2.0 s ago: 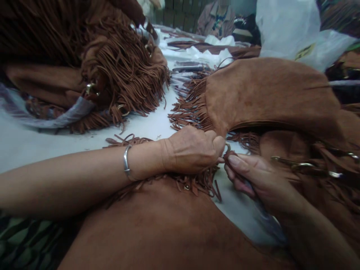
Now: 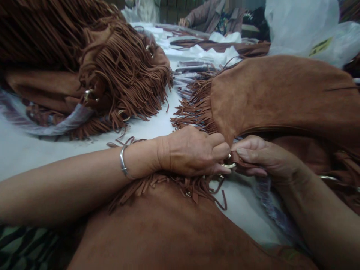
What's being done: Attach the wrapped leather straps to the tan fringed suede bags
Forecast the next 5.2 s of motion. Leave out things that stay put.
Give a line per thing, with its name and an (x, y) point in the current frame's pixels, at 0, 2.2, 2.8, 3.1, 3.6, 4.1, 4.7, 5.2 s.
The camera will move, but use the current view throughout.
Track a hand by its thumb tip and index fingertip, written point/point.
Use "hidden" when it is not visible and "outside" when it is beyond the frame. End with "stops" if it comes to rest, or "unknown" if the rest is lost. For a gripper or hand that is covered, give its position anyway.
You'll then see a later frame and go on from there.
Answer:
tan fringed suede bag: (166, 225) (164, 242) (168, 235) (168, 235) (167, 237) (172, 241) (166, 243) (165, 248)
plastic-wrapped leather strap: (269, 202) (259, 189) (255, 178) (255, 177) (253, 179) (252, 182) (291, 206) (284, 212)
left hand: (232, 173)/(216, 154) (220, 167)/(232, 151) (222, 168)/(231, 148) (222, 168)/(232, 148) (225, 168)/(228, 151) (224, 167)/(224, 154) (222, 174)/(226, 160) (223, 176)/(220, 169)
right hand: (237, 150)/(249, 168) (245, 178)/(236, 184) (233, 170)/(234, 173) (233, 169)/(236, 174) (236, 170)/(238, 176) (232, 171)/(238, 181) (245, 162)/(243, 176) (239, 169)/(242, 180)

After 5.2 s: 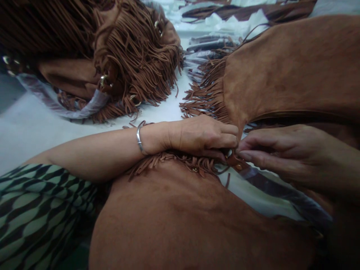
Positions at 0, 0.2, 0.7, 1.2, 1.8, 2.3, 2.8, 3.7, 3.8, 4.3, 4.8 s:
tan fringed suede bag: (172, 210) (172, 211) (172, 209) (171, 211) (170, 204) (170, 208) (169, 207) (170, 192) (170, 193) stops
plastic-wrapped leather strap: (284, 191) (283, 192) (284, 188) (248, 155) (252, 150) (256, 164) (326, 203) (304, 185) (303, 186) (307, 185) (303, 189)
left hand: (227, 159)/(226, 153) (226, 160)/(227, 153) (226, 159)/(228, 149) (227, 155)/(231, 145) (226, 152)/(229, 139) (232, 144)/(224, 136) (228, 162)/(226, 155) (241, 146)/(248, 118) (241, 145)/(249, 118) (243, 149)/(248, 122) (242, 148)/(251, 122)
right hand: (243, 152)/(246, 163) (244, 152)/(249, 163) (242, 149)/(248, 158) (239, 155)/(244, 166) (244, 153)/(245, 163) (240, 160)/(245, 166) (338, 97)/(323, 117) (280, 123)/(272, 130) (281, 125)/(269, 129) (287, 122)/(258, 130) (271, 126)/(255, 135)

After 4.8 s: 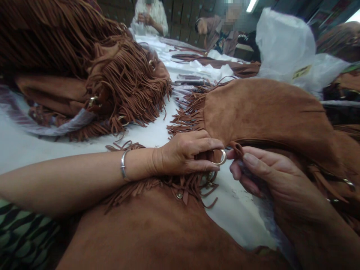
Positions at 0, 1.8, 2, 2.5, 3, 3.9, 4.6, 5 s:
tan fringed suede bag: (152, 227) (152, 237) (152, 241) (152, 240) (153, 241) (151, 245) (152, 248) (153, 249)
plastic-wrapped leather strap: (268, 210) hidden (261, 219) (258, 220) (263, 225) (238, 189) (243, 192) (231, 193)
left hand: (220, 172)/(225, 149) (218, 182)/(214, 161) (218, 183)/(214, 161) (218, 183)/(218, 159) (216, 183)/(223, 161) (210, 181)/(227, 160) (210, 179)/(218, 161) (209, 178)/(215, 161)

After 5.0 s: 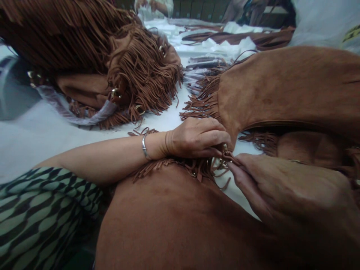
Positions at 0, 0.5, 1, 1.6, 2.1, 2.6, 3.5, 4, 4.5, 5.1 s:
tan fringed suede bag: (173, 210) (173, 209) (174, 207) (176, 209) (188, 230) (180, 215) (181, 218) (182, 218) (183, 220) (178, 216)
plastic-wrapped leather strap: (245, 170) (256, 173) (263, 159) (265, 157) (288, 149) (245, 149) (248, 147) (249, 148) (243, 144) (255, 148)
left hand: (222, 157)/(229, 142) (224, 156)/(233, 140) (221, 158)/(242, 137) (232, 135)/(230, 140) (270, 135)/(263, 154) (224, 144)/(222, 149) (228, 146)/(227, 151) (227, 142)/(227, 151) (221, 147)/(223, 158) (231, 140)/(220, 153)
right hand: (235, 171)/(245, 181) (236, 166)/(240, 173) (240, 155)/(240, 161) (247, 153)/(240, 149) (289, 158)/(287, 146) (246, 152)/(244, 147) (246, 152)/(241, 141) (246, 152)/(240, 143) (242, 148)/(239, 140) (242, 145)/(239, 139)

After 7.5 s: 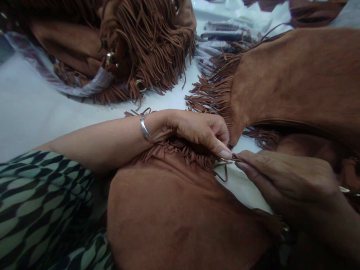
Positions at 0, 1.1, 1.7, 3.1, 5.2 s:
tan fringed suede bag: (175, 206) (175, 201) (174, 197) (178, 206) (208, 188)
plastic-wrapped leather strap: hidden (295, 206) (286, 199) outside (341, 239)
left hand: (234, 165)/(217, 159) (240, 138)/(236, 143) (239, 125)/(244, 127) (282, 168)/(262, 144) (255, 163)/(253, 137)

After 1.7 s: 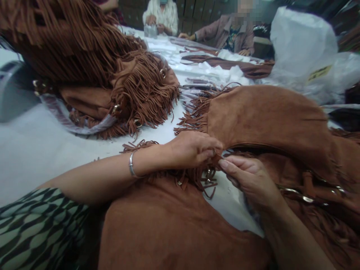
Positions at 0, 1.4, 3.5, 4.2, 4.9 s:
tan fringed suede bag: (163, 221) (166, 230) (194, 208) (168, 211) (155, 196)
plastic-wrapped leather strap: (252, 210) (304, 251) (305, 245) (280, 216) (247, 187)
left hand: (211, 151)/(216, 152) (241, 182)/(228, 164) (229, 181)/(224, 159) (231, 186)/(240, 154) unknown
right hand: (219, 161)/(224, 176) (270, 174)/(264, 184) (258, 166)/(249, 171) (245, 160)/(238, 168) (257, 171)/(232, 141)

